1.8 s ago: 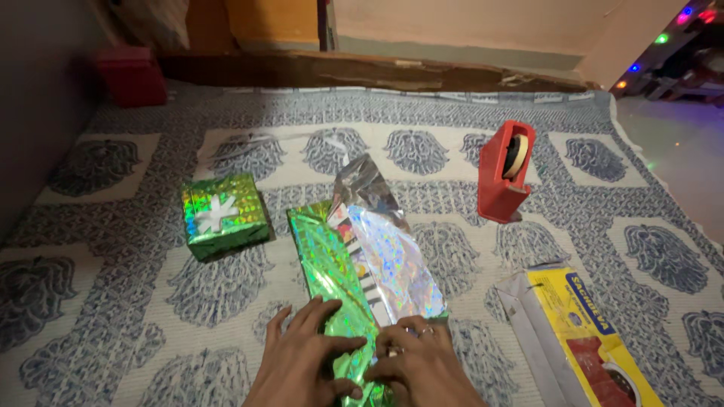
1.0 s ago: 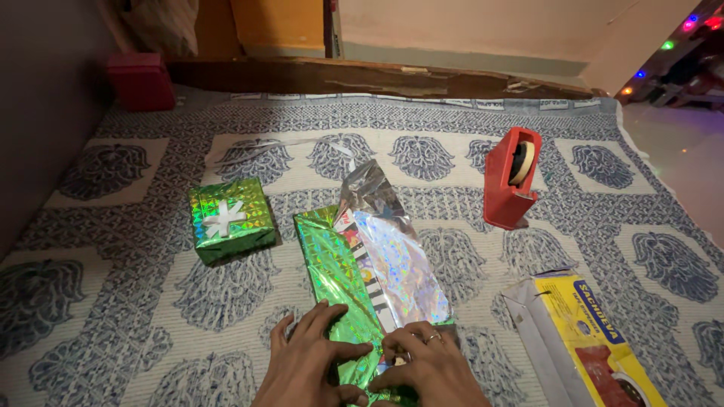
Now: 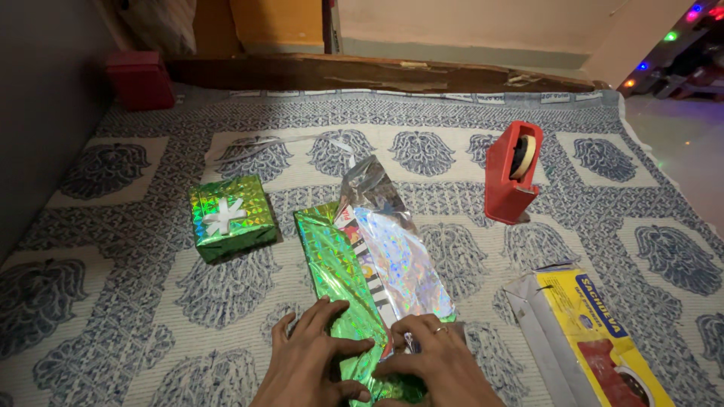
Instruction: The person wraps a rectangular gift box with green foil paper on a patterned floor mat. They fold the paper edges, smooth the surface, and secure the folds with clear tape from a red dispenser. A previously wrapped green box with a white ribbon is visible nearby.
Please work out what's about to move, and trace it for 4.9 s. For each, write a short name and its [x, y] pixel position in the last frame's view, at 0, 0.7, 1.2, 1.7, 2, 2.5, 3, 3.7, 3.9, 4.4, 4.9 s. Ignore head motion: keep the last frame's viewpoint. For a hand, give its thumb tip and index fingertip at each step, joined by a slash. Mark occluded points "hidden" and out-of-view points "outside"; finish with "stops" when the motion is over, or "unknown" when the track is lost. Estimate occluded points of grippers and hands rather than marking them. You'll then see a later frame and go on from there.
right hand: outside/[384, 376] [395, 398]/[383, 376] [389, 402]/[393, 397] [377, 388]/[380, 374] [379, 379]/[384, 369] [445, 356]/[442, 354] [595, 351]/[598, 321] [590, 354]/[571, 323] [590, 349]/[579, 321] [582, 331]/[602, 313] [476, 336]/[488, 309]

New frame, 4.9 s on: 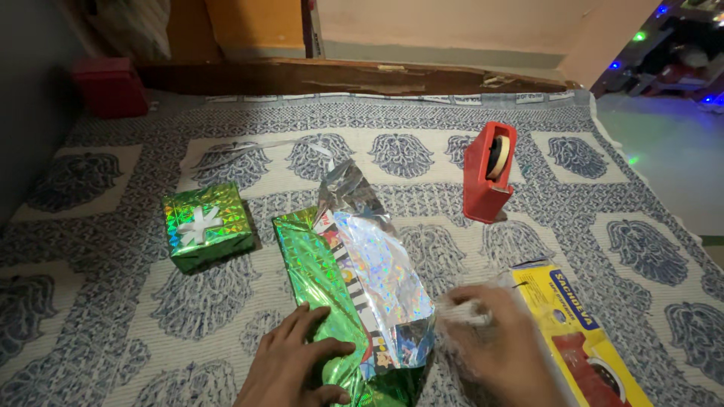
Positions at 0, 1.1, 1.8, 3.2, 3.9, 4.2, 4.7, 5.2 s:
left hand: [342, 403]/[351, 344] [364, 378]/[373, 362] [359, 381]/[371, 357] [364, 378]/[371, 356] [346, 384]/[367, 352] [357, 378]/[362, 340] [359, 377]/[362, 339] [359, 362]/[361, 340]
right hand: [450, 334]/[460, 307] [402, 388]/[400, 378] [399, 389]/[391, 380] [404, 391]/[398, 375] [402, 389]/[394, 367] [387, 397]/[386, 371] [389, 385]/[380, 370] [387, 402]/[378, 367]

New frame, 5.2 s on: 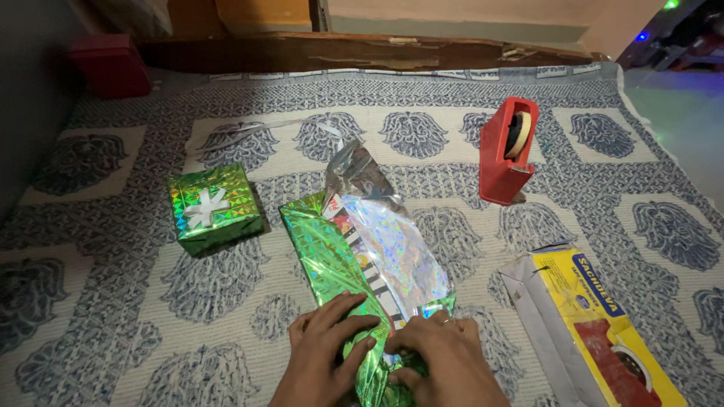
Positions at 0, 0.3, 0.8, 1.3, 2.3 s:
left hand: [370, 344]/[372, 322] [367, 362]/[383, 340] [362, 379]/[387, 358] [366, 370]/[378, 354] [366, 370]/[376, 348]
right hand: [399, 383]/[389, 349] [403, 384]/[399, 356] [422, 376]/[417, 357] [414, 383]/[418, 361] [403, 388]/[405, 373]

